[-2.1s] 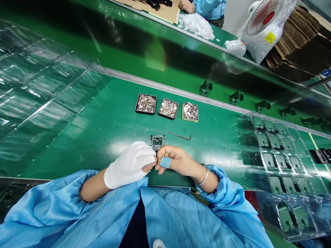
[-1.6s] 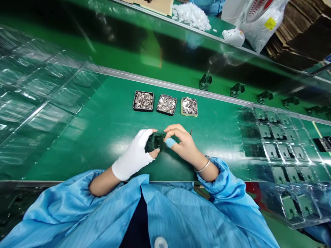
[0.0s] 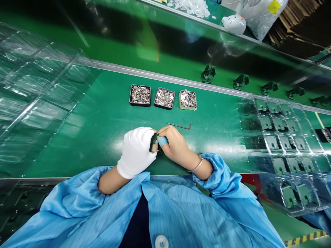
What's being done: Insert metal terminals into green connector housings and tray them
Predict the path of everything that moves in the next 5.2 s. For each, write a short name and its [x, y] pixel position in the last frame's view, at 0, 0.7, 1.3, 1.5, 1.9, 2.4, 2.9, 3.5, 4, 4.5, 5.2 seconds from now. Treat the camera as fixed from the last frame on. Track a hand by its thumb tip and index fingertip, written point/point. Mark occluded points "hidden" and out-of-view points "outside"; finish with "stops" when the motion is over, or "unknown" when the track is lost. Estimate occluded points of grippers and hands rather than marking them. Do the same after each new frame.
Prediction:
green connector housing: [155, 143] [155, 139] [155, 139] [155, 139] [155, 139] [154, 139] [153, 140] [153, 142] [153, 146] [156, 133] [156, 136]
thin L-shaped hex key: [179, 126] [179, 126] [179, 126] [179, 126] [179, 126] [179, 126] [179, 126] [179, 126] [179, 126] [178, 125] [171, 132]
left hand: [154, 140]/[155, 132] [150, 137]/[146, 120] [149, 124]/[151, 120] [158, 113]/[158, 116] [158, 102]/[160, 100] [153, 133]/[152, 130] [155, 142]/[156, 130] [151, 137]/[153, 133] [150, 136]/[150, 140] [151, 141]/[150, 123] [151, 143]/[152, 128]
right hand: [162, 140]/[158, 140] [170, 99]/[166, 99] [163, 116]/[162, 117] [161, 115]/[159, 116] [168, 108]/[169, 109] [158, 136]/[160, 136] [163, 135]/[161, 137] [163, 138]/[157, 137] [160, 139]/[154, 138] [175, 126]/[172, 125] [175, 137]/[166, 136]

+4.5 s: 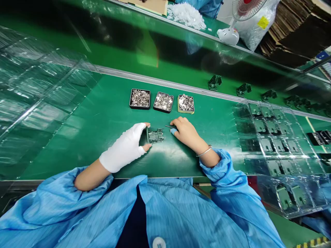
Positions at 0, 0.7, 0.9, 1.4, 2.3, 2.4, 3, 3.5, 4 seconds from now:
green connector housing: [155, 136] [155, 138] [154, 139] [154, 138] [160, 144] stops
thin L-shaped hex key: [176, 128] [169, 133] [169, 136] [172, 135] [178, 134] [178, 134] hidden hidden hidden
left hand: [149, 144]/[149, 126] [150, 145]/[151, 131] [150, 145]/[151, 131] [156, 150]/[151, 126] [166, 152]/[162, 132] [161, 140]/[160, 130] [156, 130]/[152, 135] [159, 136]/[163, 134] [159, 136]/[162, 135]
right hand: [173, 129]/[170, 128] [172, 140]/[165, 139] [173, 142]/[164, 142] [162, 137]/[164, 137] [190, 107]/[187, 108] [182, 111]/[181, 112] [159, 136]/[157, 134] [166, 137]/[164, 137] [166, 137]/[163, 137]

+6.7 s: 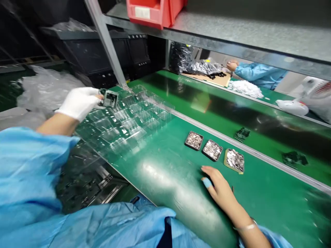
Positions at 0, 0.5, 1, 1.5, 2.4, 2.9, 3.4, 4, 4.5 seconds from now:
green connector housing: [109, 99] [193, 183] [199, 185] [199, 185] [193, 179] [196, 186] [197, 185] [199, 186] [197, 192]
small metal terminal: hidden hidden hidden [198, 151] [207, 177] [203, 181] [203, 180] hidden hidden
left hand: [96, 93]/[93, 98] [186, 155]/[184, 154] [191, 141]/[190, 143] [200, 153]/[195, 151] [194, 186]/[196, 169] [196, 193]/[201, 178] [196, 189]/[203, 178] [198, 187]/[200, 176] [196, 183]/[196, 182]
right hand: [203, 179]/[199, 170] [191, 196]/[191, 171] [203, 189]/[203, 171] [207, 171]/[205, 163] [211, 179]/[210, 181] [206, 186]/[203, 187] [206, 185]/[204, 186] [206, 186]/[203, 184] [203, 191]/[196, 181]

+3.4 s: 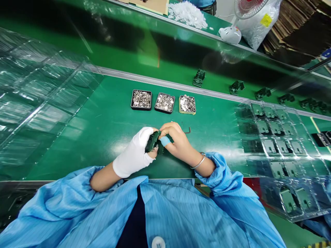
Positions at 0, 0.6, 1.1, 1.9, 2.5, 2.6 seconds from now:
green connector housing: [153, 142] [157, 141] [158, 146] stops
left hand: [156, 145]/[159, 132] [159, 142]/[158, 131] [156, 140]/[157, 139] [141, 131]/[151, 125] [149, 125]/[149, 127] [150, 126]/[150, 126]
right hand: [163, 137]/[161, 139] [165, 137]/[161, 137] [165, 142]/[155, 138] [170, 104]/[166, 105] [163, 116]/[160, 119] [158, 125]/[157, 128]

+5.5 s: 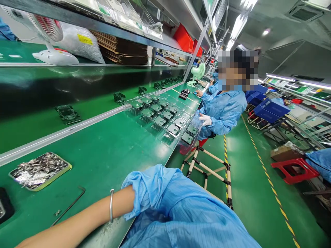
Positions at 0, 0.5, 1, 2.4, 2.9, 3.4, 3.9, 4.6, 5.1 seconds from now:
thin L-shaped hex key: [69, 207] [69, 207] [69, 207] [69, 207] [69, 207] [69, 209] [58, 227] outside [16, 247]

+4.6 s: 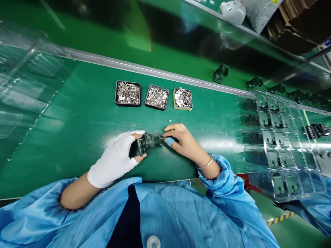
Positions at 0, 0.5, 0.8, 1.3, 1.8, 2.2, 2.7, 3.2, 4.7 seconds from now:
green connector housing: [148, 143] [147, 142] [146, 140] [148, 141] [148, 141] [148, 141] [148, 141] [148, 141] [147, 134]
thin L-shaped hex key: [168, 137] [181, 139] stops
left hand: [145, 150]/[142, 136] [146, 147]/[149, 128] [145, 145]/[147, 126] [140, 141]/[140, 118] [136, 114]/[141, 110] [150, 127]/[147, 134] [144, 129]/[145, 126] [145, 134]/[150, 129] [144, 142]/[141, 120]
right hand: [166, 140]/[161, 139] [159, 146]/[153, 141] [190, 104]/[186, 101] [190, 102]/[184, 99] [190, 99]/[185, 99] [156, 130]/[149, 130] [154, 127]/[152, 129] [155, 135]/[150, 134] [149, 136]/[149, 120]

